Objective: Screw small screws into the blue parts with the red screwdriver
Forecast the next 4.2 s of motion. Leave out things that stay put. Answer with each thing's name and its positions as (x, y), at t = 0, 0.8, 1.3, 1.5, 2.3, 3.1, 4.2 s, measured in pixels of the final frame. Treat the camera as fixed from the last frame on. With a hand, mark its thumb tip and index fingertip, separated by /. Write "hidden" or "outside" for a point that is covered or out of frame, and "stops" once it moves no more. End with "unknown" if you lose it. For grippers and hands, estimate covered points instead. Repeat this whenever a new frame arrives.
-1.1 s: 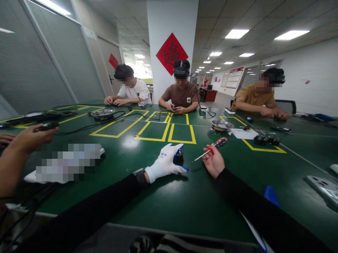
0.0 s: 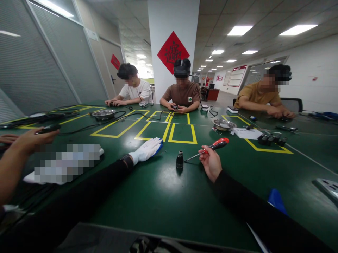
red and black screwdriver: (210, 148) (210, 149) (210, 152) (210, 151) (208, 150) (195, 152) (200, 149)
right hand: (205, 146)/(206, 147) (206, 147)/(206, 147) (203, 147)/(204, 147) (206, 145)/(204, 146) (201, 147)/(203, 145) (194, 149)/(192, 149) (203, 145)/(198, 144)

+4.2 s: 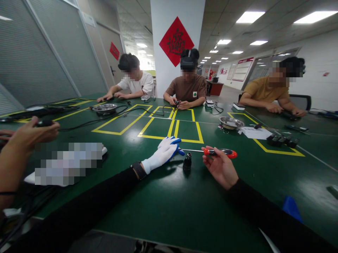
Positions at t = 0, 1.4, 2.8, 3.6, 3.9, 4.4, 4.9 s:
red and black screwdriver: (210, 152) (200, 168) stops
left hand: (175, 146)/(180, 141) (183, 160)/(186, 157) (191, 172)/(187, 141) (195, 171)/(189, 158) (195, 171)/(188, 160) (194, 170)/(188, 160) (194, 167)/(189, 158)
right hand: (214, 148)/(209, 147) (203, 168)/(194, 167) (198, 163)/(196, 163) (194, 164)/(190, 163) (194, 164)/(189, 163) (193, 165)/(189, 165) (204, 158)/(196, 158)

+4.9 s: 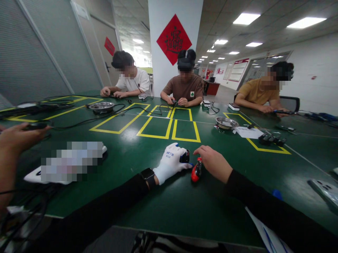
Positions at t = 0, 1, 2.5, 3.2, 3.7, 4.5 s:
red and black screwdriver: (198, 167) (219, 148) (218, 162) (220, 152) (218, 150) (220, 152)
left hand: (192, 165)/(187, 157) (183, 145)/(177, 132) (193, 161)/(191, 151) (191, 160)/(189, 154) stops
right hand: (201, 157)/(194, 157) (210, 149)/(209, 147) (208, 162)/(207, 158) (209, 152)/(210, 150) (210, 153)/(209, 143) (210, 153)/(212, 149)

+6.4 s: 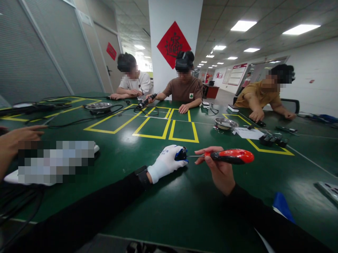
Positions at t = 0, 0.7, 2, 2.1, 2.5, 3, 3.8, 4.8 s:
red and black screwdriver: (219, 156) (215, 146) (216, 150) (213, 150) (210, 163) (213, 163) (215, 146) (214, 149)
left hand: (187, 163)/(185, 154) (188, 160)/(184, 156) (187, 160)/(184, 158) (187, 160)/(184, 159) (186, 163)/(185, 153) (183, 164)/(181, 140) (189, 160)/(187, 157) (189, 160)/(186, 159)
right hand: (206, 157)/(204, 153) (209, 150)/(205, 143) (205, 150)/(201, 153) (200, 152)/(197, 152) (197, 165)/(193, 160) (199, 163)/(195, 159) (207, 151)/(204, 143) (203, 154)/(203, 146)

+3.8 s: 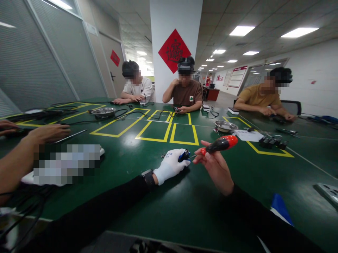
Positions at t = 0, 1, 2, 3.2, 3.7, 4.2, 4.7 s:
red and black screwdriver: (212, 148) (211, 151) (211, 156) (214, 154) (212, 161) (211, 155) (214, 156)
right hand: (205, 153)/(202, 146) (201, 155)/(201, 148) (202, 158)/(202, 153) (202, 157)/(201, 153) (197, 159)/(203, 158) (201, 158)/(199, 154) (203, 158)/(202, 153)

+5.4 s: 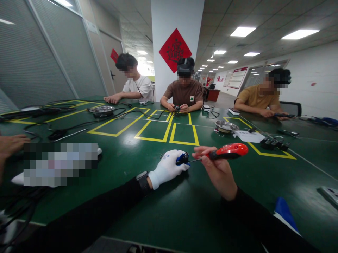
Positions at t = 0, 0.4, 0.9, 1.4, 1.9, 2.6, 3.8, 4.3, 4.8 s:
red and black screwdriver: (216, 155) (212, 160) (214, 157) (216, 152) (218, 157) (214, 153) (214, 151) (216, 152) (219, 159)
right hand: (203, 157)/(203, 155) (199, 163)/(196, 158) (201, 160)/(201, 154) (208, 154)/(206, 148) (202, 157)/(209, 155) (203, 157)/(200, 154) (205, 157)/(203, 148) (206, 157)/(205, 147) (206, 157)/(209, 152)

